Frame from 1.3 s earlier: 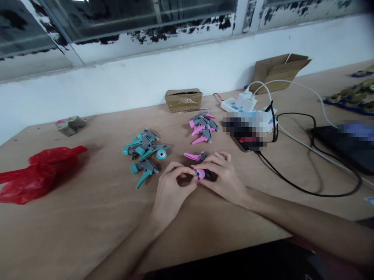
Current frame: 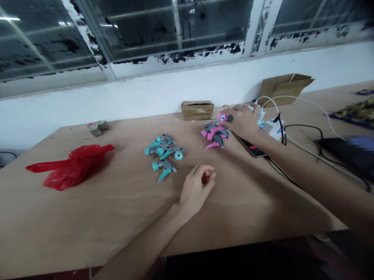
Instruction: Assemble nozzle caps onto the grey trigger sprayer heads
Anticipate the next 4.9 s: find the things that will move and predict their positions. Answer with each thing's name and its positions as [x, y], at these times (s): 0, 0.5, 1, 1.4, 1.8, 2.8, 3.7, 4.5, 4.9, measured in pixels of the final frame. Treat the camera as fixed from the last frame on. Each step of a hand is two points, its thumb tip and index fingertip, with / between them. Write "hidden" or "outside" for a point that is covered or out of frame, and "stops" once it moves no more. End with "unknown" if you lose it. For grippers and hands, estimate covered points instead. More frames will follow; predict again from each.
pink and grey trigger sprayer head: [226, 118] [219, 135] [227, 149] stops
teal and grey trigger sprayer head: [165, 167] [165, 167] [165, 167] [165, 167] [167, 169] [215, 174] [218, 193] [219, 190] [218, 185]
left hand: [213, 176]/[215, 173] [215, 178]/[216, 175] [216, 184]/[218, 186] [197, 196]/[199, 199] [154, 173]/[152, 162] [206, 170]/[207, 167] [211, 194]/[206, 183] [211, 192]/[208, 181] [204, 184]/[208, 185]
right hand: [220, 120]/[222, 115] [214, 140]/[216, 131] [221, 168]/[221, 150] [196, 170]/[192, 155] [176, 178]/[168, 172] [207, 177]/[207, 170] [210, 197]/[210, 188] [210, 189]/[211, 184] [211, 183]/[210, 178]

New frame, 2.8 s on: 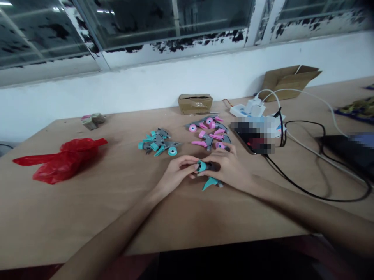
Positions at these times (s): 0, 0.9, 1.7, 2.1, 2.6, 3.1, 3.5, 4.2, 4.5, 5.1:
teal and grey trigger sprayer head: [209, 170] [211, 190] [211, 186] [212, 182] [211, 180] [210, 182] [211, 181] [211, 185] [211, 185] [208, 188]
small white gasket disc: hidden hidden hidden hidden [192, 162] [202, 176] [203, 176] hidden hidden [199, 182]
left hand: [199, 166]/[201, 163] [202, 192]/[199, 180] [203, 189]/[200, 178] [196, 180]/[201, 182] [188, 162]/[191, 166] [200, 174]/[196, 176] [201, 178]/[203, 175] [202, 181]/[201, 181] [202, 183]/[200, 183] [175, 154]/[173, 146]
right hand: [200, 174]/[201, 166] [201, 195]/[202, 185] [202, 186]/[203, 181] [204, 180]/[203, 175] [204, 182]/[204, 170] [204, 185]/[202, 171] [204, 184]/[204, 173] [203, 184]/[202, 175] [204, 185]/[202, 176] [199, 191]/[199, 178]

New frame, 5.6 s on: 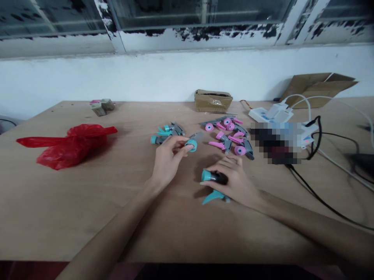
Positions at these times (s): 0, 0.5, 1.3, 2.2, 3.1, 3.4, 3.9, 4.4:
teal and grey trigger sprayer head: [215, 182] [181, 160] stops
teal and grey trigger sprayer head: [190, 144] [184, 133] [249, 181] [243, 182] [243, 179] [245, 175] [243, 180] [244, 182]
left hand: [191, 147]/[191, 144] [183, 137]/[182, 134] [241, 176]/[233, 185] [232, 185]/[229, 183] [232, 178]/[230, 175] [232, 176]/[239, 175] [229, 174]/[234, 178] [227, 176]/[233, 178]
right hand: [203, 184]/[207, 175] [203, 152]/[200, 141] [235, 188]/[235, 174] [231, 192]/[233, 178] [233, 187]/[234, 173] [235, 183]/[237, 170] [233, 189]/[233, 176] [235, 191]/[233, 176]

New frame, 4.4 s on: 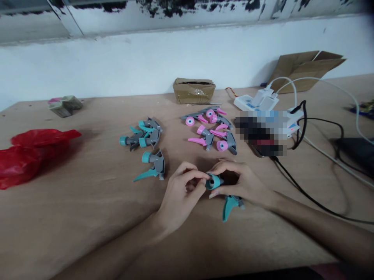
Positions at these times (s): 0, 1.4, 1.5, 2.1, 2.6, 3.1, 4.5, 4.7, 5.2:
teal and grey trigger sprayer head: [220, 187] [223, 185] [223, 185] [220, 192] [220, 199] [218, 199] [219, 179] [213, 186] [199, 181]
left hand: [204, 180]/[211, 182] [204, 180]/[213, 179] [205, 180]/[213, 179] [214, 188]/[209, 178] [217, 194]/[216, 184] [213, 192]/[215, 184] [215, 192]/[213, 157] [212, 189]/[218, 164] [205, 180]/[203, 170]
right hand: [213, 197]/[211, 180] [215, 196]/[213, 176] [216, 196]/[214, 176] [214, 205]/[210, 182] [213, 204]/[210, 191] [211, 207]/[210, 194] [218, 192]/[212, 171] [219, 198]/[213, 179] [216, 182]/[210, 180]

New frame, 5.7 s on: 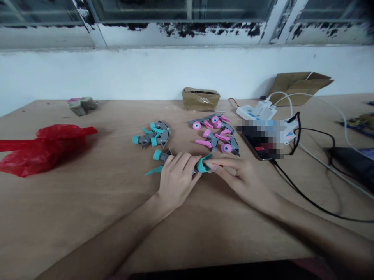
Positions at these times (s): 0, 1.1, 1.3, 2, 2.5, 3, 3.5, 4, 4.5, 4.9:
teal and grey trigger sprayer head: [201, 165] [205, 168] [206, 172] [206, 170] [207, 173] [209, 174] [210, 171] [205, 168] stops
left hand: [201, 168]/[201, 162] [205, 171]/[205, 167] [204, 172]/[207, 167] [202, 171]/[211, 158] [203, 173]/[211, 171] [204, 174]/[211, 173] [202, 172]/[211, 167] [201, 169]/[207, 161] [200, 169]/[207, 160] [199, 169]/[208, 163]
right hand: [214, 168]/[202, 166] [213, 173]/[218, 176] [210, 177]/[218, 178] [208, 175]/[217, 179] [213, 179]/[218, 177] [216, 182]/[217, 179] [222, 169]/[225, 164] [211, 171]/[217, 169] [211, 172]/[217, 174] [212, 175]/[218, 175]

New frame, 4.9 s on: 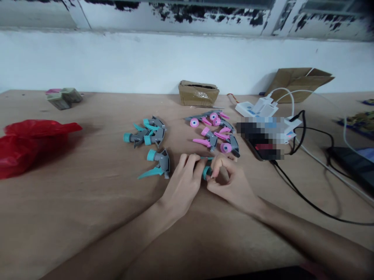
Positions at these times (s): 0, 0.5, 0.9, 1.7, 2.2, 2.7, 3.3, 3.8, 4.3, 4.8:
left hand: [197, 172]/[206, 164] [200, 172]/[204, 168] [200, 173]/[204, 167] [197, 171]/[205, 166] [200, 171]/[205, 166] [200, 173]/[205, 168] [197, 172]/[207, 167] [194, 172]/[206, 171] [198, 171]/[206, 172] [202, 174]/[206, 175]
right hand: [211, 178]/[218, 179] [213, 178]/[216, 179] [216, 174]/[217, 173] [215, 173]/[213, 172] [216, 172]/[209, 168] [220, 172]/[208, 169] [216, 178]/[208, 168] [202, 184]/[205, 170] [205, 178]/[205, 172] [211, 177]/[209, 175]

